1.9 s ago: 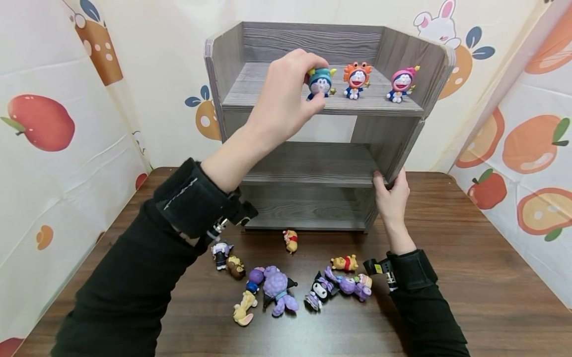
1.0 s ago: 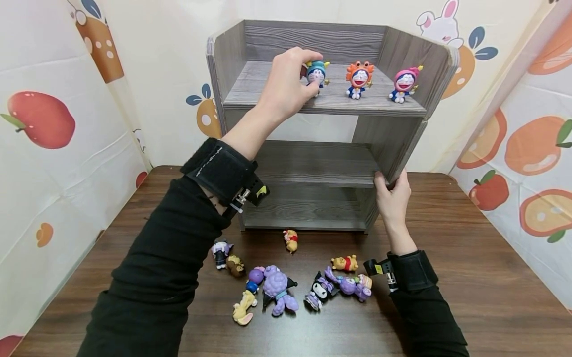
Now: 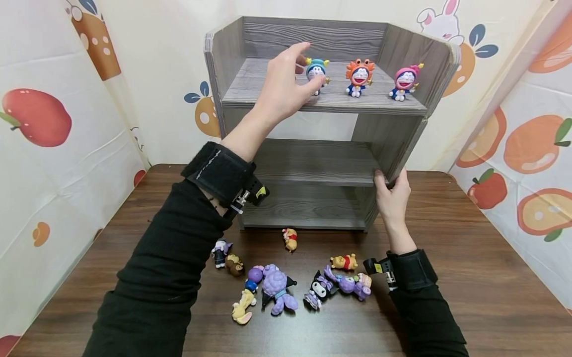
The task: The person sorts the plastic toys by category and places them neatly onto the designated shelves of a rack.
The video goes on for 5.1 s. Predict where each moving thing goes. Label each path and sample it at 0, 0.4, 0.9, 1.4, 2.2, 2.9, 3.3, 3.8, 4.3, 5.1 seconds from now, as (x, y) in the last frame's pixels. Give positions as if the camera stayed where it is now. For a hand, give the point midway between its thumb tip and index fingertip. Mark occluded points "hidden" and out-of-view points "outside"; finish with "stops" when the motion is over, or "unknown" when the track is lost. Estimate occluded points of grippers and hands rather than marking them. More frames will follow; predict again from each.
Doraemon figure with purple hat: (254, 278) (254, 278) (254, 278) (254, 278) (254, 278) (261, 271) (260, 255) stops
left hand: (317, 58) (310, 54) (321, 117) (303, 224) (257, 275) (256, 279) (261, 262) (260, 259) (263, 255) (259, 259)

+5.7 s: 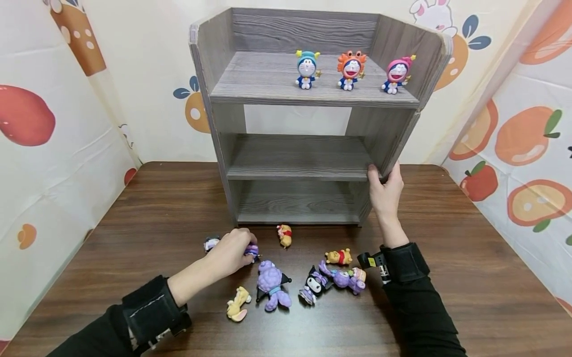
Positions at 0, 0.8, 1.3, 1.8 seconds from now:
Doraemon figure with purple hat: (251, 252) (253, 195) (253, 108) hidden
left hand: (252, 253) (255, 195) (256, 105) unknown

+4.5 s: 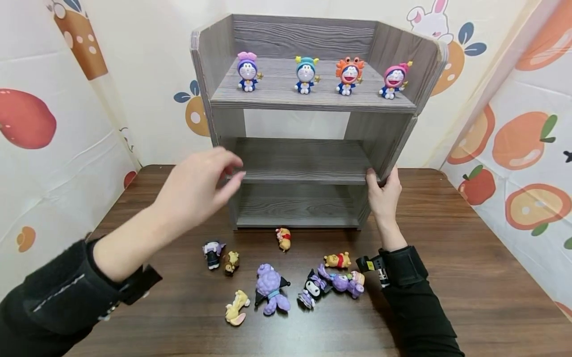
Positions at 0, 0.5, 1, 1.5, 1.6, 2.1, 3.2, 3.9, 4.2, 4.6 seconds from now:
yellow rabbit figure: (236, 308) (236, 308) (236, 308) (238, 306) (239, 302) (245, 282) (237, 281) (238, 282) (239, 281) (244, 271)
left hand: (240, 172) (242, 253) (242, 304) (239, 312) (242, 306) (247, 289) (237, 281) (238, 285) (236, 283) (242, 269)

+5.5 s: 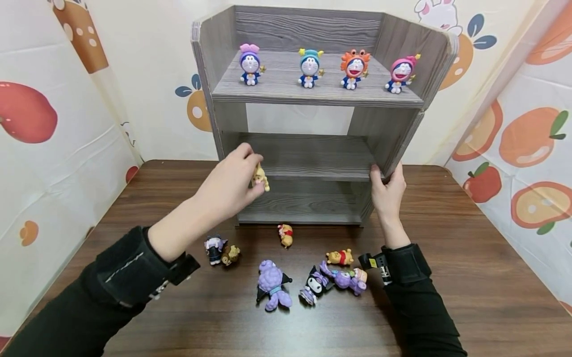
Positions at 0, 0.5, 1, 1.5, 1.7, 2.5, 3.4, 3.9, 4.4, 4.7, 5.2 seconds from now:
yellow rabbit figure: (260, 178) (258, 155) (256, 154) (256, 157) hidden hidden (250, 152) stops
left hand: (260, 171) (256, 151) (253, 152) (251, 154) (251, 154) (265, 157) (237, 254) (230, 261) (235, 257) (242, 261) (252, 261)

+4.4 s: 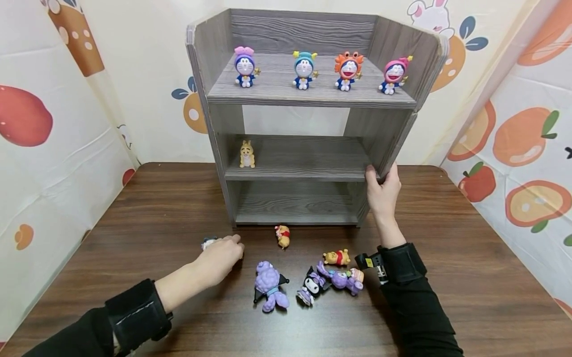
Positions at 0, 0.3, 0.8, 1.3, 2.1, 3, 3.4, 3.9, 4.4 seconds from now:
brown owl figure: hidden hidden hidden (247, 256) (247, 254) (263, 213) (281, 186) (289, 160) (291, 155)
left hand: (232, 258) (239, 262) (249, 262) (250, 253) (246, 257) (267, 217) (284, 187) (292, 159) (293, 151)

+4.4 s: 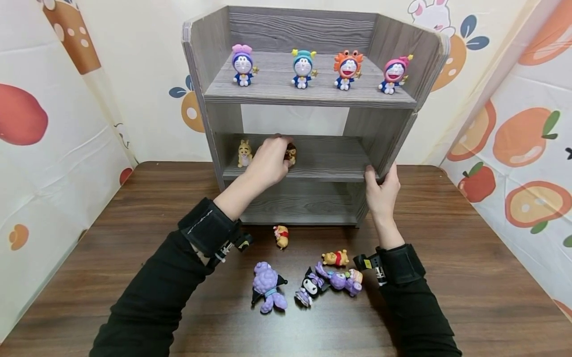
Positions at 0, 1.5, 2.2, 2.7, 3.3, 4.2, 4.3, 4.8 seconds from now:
left hand: (292, 150) (248, 153) (216, 155) (225, 159) stops
right hand: (377, 159) (377, 160) (376, 160) (376, 161) (388, 154) (350, 175) (337, 187) (313, 238)

